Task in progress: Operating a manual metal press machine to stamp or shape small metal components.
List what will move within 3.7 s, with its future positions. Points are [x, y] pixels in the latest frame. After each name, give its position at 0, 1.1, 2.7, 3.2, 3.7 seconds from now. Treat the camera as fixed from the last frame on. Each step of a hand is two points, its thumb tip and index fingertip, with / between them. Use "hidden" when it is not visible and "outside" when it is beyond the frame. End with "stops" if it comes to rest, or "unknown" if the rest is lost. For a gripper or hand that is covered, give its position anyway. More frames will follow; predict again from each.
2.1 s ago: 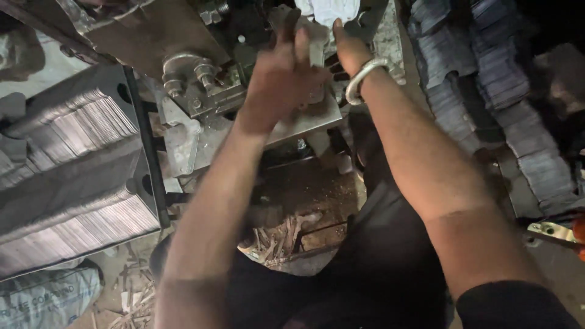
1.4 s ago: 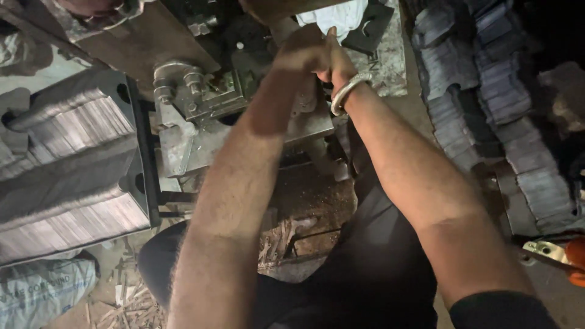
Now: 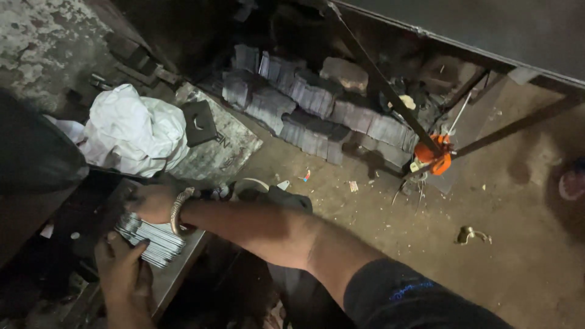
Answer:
stack of grey metal plates: [151, 238] [162, 187] hidden [162, 215] [168, 210]
left hand: [122, 232]/[121, 234] [145, 186]/[126, 174] unknown

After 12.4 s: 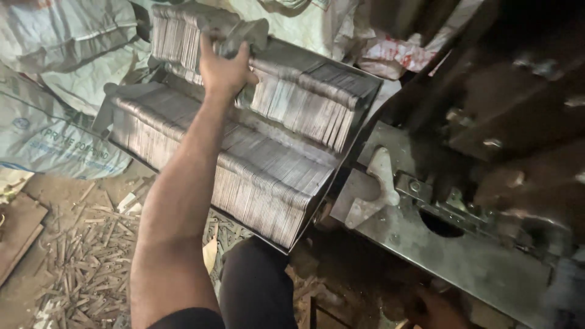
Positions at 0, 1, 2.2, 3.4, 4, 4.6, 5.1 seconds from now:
stack of notched metal blanks: [234, 35] [427, 273] [445, 303] [395, 255] [395, 185] [401, 190] [391, 185]
left hand: [250, 47]/[220, 35] [448, 292]/[418, 249] [444, 302]/[446, 268] [399, 248]/[398, 220] [390, 213]/[423, 192] [408, 214]/[411, 185] [401, 207]/[402, 187]
right hand: [406, 326]/[406, 303] [433, 287]/[402, 273] [473, 320]/[448, 313] outside outside outside outside

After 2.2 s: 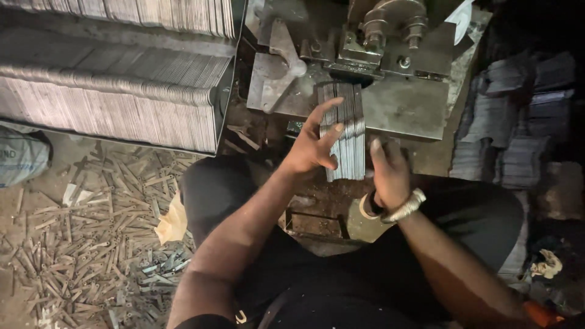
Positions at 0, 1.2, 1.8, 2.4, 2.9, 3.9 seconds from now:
stack of notched metal blanks: [343, 130] [284, 99] [280, 41] [284, 42] [277, 43] [278, 57]
rusty notched metal plate: hidden [395, 160] [422, 166] [374, 184] [363, 192] hidden
left hand: [343, 130]/[341, 102] [285, 91]/[282, 68] [288, 76]/[314, 44] [302, 68]/[297, 37] [297, 66]/[292, 45] [274, 83]/[264, 50]
right hand: [377, 142]/[362, 149] [394, 170]/[396, 160] [421, 175]/[424, 165] [375, 193]/[376, 188] [362, 198]/[365, 194] [338, 138]/[333, 125]

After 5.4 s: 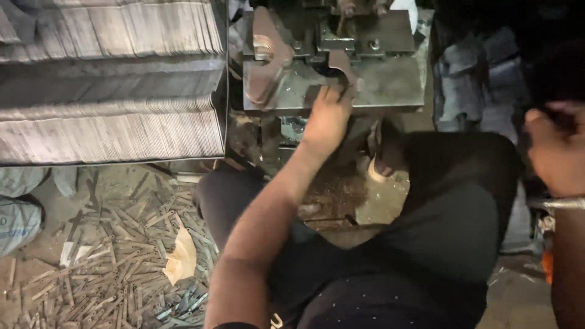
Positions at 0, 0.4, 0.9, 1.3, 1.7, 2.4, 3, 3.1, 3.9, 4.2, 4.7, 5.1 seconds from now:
notched metal plate: [342, 73] [340, 65] [353, 55] [339, 62] [351, 89] [342, 87] [400, 80] [396, 70] [399, 54] stops
notched metal plate: hidden hidden hidden hidden hidden [318, 1] [360, 43] [360, 40] [351, 49] [353, 77] [344, 68] [344, 75]
left hand: [343, 105]/[349, 90] [341, 113]/[350, 91] [351, 97]/[352, 86] [343, 111]/[339, 95] [284, 71]/[273, 46] [294, 78]/[294, 56] [344, 106]/[353, 79] [344, 105]/[352, 80] [352, 105]/[347, 88] [303, 90]/[294, 62] [282, 72]/[271, 52] [284, 73]/[279, 47]
right hand: [531, 111]/[544, 106] [367, 79]/[370, 73] [347, 89]/[338, 80] [350, 100]/[338, 84] [355, 79]/[346, 86] [349, 67]/[342, 74] [411, 53]/[416, 54] [407, 46]/[414, 48] [355, 99]/[342, 75] [355, 98]/[349, 95] [349, 65]/[342, 74] [350, 71]/[342, 75]

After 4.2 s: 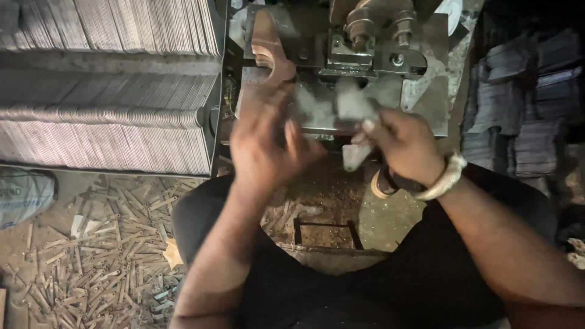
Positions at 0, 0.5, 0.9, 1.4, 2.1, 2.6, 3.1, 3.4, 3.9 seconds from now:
notched metal plate: [356, 123] [353, 97] [353, 104] [423, 89] [425, 86] stops
notched metal plate: hidden hidden [280, 62] [359, 94] [357, 90] [353, 137] [351, 107] [351, 105] [397, 111]
notched metal plate: hidden hidden hidden hidden hidden hidden [276, 62] [276, 62] [318, 78]
left hand: [299, 124]/[290, 91] [280, 93]/[269, 69] [279, 100]/[274, 70] [359, 131]/[357, 118] [355, 128]/[353, 111] [297, 115]/[285, 87] [273, 97]/[266, 70] [273, 92]/[265, 73] [313, 124]/[317, 101]
right hand: [363, 129]/[357, 124] [365, 82]/[355, 91] [365, 89]/[356, 91] [437, 80]/[434, 82] [412, 80]/[416, 67] [358, 137]/[353, 136] [362, 84]/[353, 94] [362, 85]/[353, 94] [411, 102]/[405, 106]

